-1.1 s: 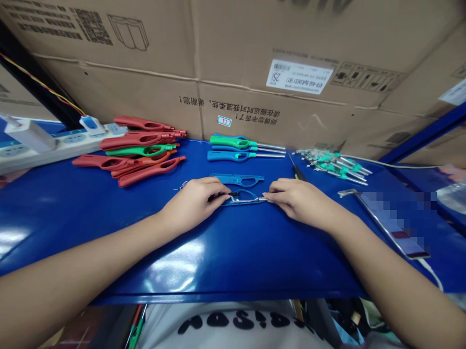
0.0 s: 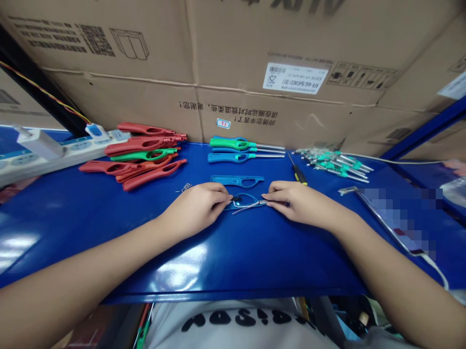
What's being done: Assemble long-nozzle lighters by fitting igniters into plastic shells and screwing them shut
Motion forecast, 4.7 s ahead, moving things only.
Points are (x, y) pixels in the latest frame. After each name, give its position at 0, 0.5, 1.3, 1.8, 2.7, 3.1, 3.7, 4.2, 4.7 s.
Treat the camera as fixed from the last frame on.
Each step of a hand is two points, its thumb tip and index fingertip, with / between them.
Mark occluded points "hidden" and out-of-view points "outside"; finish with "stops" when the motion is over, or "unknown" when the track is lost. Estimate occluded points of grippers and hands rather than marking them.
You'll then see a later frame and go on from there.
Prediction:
black igniter with white wire: (236, 199) (243, 202) (247, 204) (243, 204) stops
metal nozzle with green collar: (264, 203) (276, 203) (273, 206) hidden hidden (272, 209) (289, 205) stops
blue lighter shell half: (240, 203) (241, 205) (245, 208) (247, 207) (246, 208) (246, 207) (232, 213) stops
left hand: (228, 201)/(233, 205) (229, 211)/(240, 200) (236, 217)/(248, 208) (233, 216)/(250, 210) (230, 217)/(249, 213) (230, 216)/(248, 212) (229, 214)/(247, 209) (226, 214)/(242, 207) (235, 210)/(241, 205)
right hand: (268, 203)/(261, 204) (264, 206)/(257, 203) (262, 210)/(258, 208) (263, 208)/(263, 209) (265, 212)/(260, 214) (266, 216)/(259, 215) (331, 163)/(329, 156) (322, 159)/(333, 159) (267, 198)/(268, 197)

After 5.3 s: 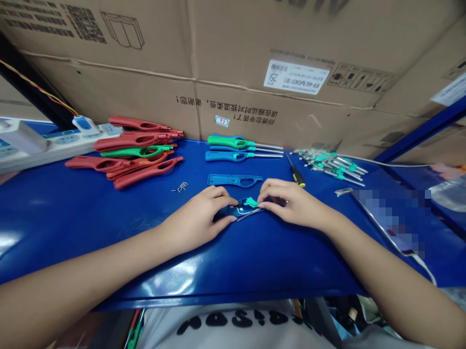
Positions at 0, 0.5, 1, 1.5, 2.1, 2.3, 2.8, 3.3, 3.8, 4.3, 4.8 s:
green plastic trigger: (250, 203) (248, 207) (244, 208) (243, 209) (243, 209) (244, 209) (243, 210) (247, 211) (248, 209) stops
right hand: (261, 204)/(259, 206) (258, 205)/(257, 209) (256, 208)/(254, 211) (255, 211)/(254, 212) (256, 211)/(254, 213) (256, 210)/(255, 213) (257, 210)/(254, 215) (258, 211)/(251, 212) (325, 164)/(321, 164) (330, 169)/(325, 167) (348, 186)/(338, 182)

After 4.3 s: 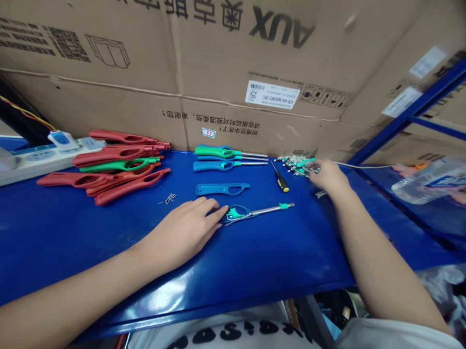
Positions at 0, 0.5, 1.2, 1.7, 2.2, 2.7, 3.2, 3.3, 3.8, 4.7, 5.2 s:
clear lighter gas tank: (321, 194) (321, 194) (250, 203) (220, 200) (222, 205) (225, 206) (225, 208) (225, 208) (229, 213) (232, 213) (234, 212)
left hand: (218, 224)/(229, 210) (217, 224)/(226, 213) (231, 221)/(236, 195) (227, 206)/(229, 204) (225, 209)/(228, 207) (224, 210)/(230, 207) (228, 213)/(232, 209) (229, 214)/(233, 210) stops
right hand: (310, 174)/(306, 172) (326, 188)/(318, 185) (253, 207)/(251, 200) (239, 223)/(233, 212) (241, 205)/(245, 203) (242, 205)/(244, 205) (240, 209)/(241, 207) (240, 209)/(239, 208) (240, 214)/(243, 214) stops

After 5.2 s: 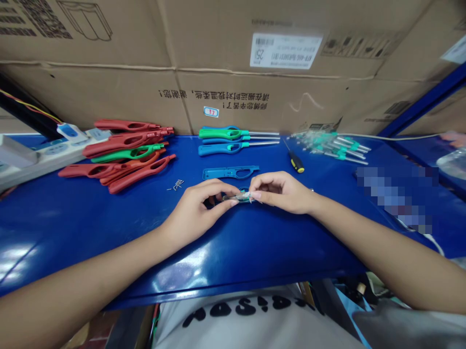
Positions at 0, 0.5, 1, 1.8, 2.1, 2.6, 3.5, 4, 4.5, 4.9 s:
clear lighter gas tank: (240, 197) (240, 198) (241, 200) (242, 199) (244, 199) (245, 203) (247, 211) (246, 206) (245, 202) (243, 197)
left hand: (237, 201)/(241, 196) (238, 201)/(242, 198) (241, 205)/(243, 200) (244, 207)/(244, 200) (242, 205)/(246, 198) (239, 205)/(247, 199) (240, 209)/(250, 207) (236, 203)/(249, 202) (240, 206)/(249, 199) (240, 204)/(246, 196)
right hand: (251, 198)/(253, 201) (252, 200)/(254, 204) (253, 202)/(254, 205) (252, 201)/(255, 204) (255, 202)/(258, 203) (255, 207)/(258, 209) (256, 216)/(258, 218) (259, 214)/(257, 216) (257, 210)/(257, 211) (252, 207)/(257, 207)

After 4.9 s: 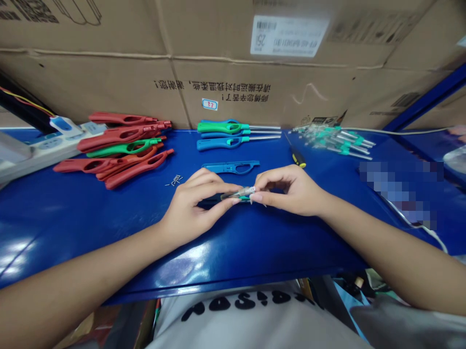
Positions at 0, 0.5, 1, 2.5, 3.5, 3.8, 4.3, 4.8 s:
left hand: (239, 200)/(245, 192) (239, 200)/(246, 191) (238, 199)/(246, 191) (244, 208)/(246, 184) (245, 211)/(247, 187) (246, 216)/(249, 192) (245, 213)/(248, 189) (240, 205)/(246, 197)
right hand: (251, 203)/(257, 203) (253, 200)/(256, 200) (254, 195)/(254, 201) (253, 185)/(255, 195) (254, 192)/(258, 188) (259, 196)/(256, 196) (254, 201)/(254, 201) (250, 207)/(251, 201)

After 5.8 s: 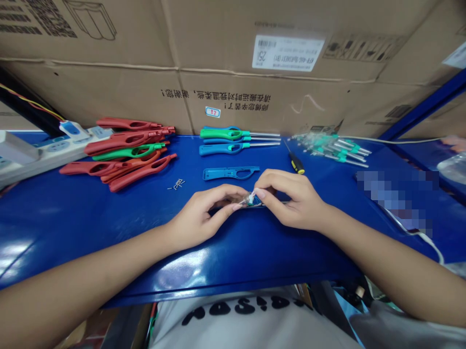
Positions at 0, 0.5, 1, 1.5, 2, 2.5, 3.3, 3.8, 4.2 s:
clear lighter gas tank: (246, 200) (223, 177) (231, 185) (234, 190) (234, 192) (235, 193) (236, 195) stops
left hand: (240, 209)/(251, 199) (229, 183)/(226, 175) (233, 187)/(233, 182) (235, 192)/(239, 187) (235, 192)/(238, 188) (235, 194)/(239, 190) (238, 197)/(243, 192) (239, 198)/(245, 194) (241, 200)/(247, 196)
right hand: (258, 196)/(255, 198) (243, 212)/(240, 206) (245, 192)/(247, 192) (248, 190)/(249, 194) (247, 191)/(250, 196) (248, 191)/(250, 196) (247, 193)/(250, 198) (246, 194)/(250, 199) (248, 191)/(256, 199)

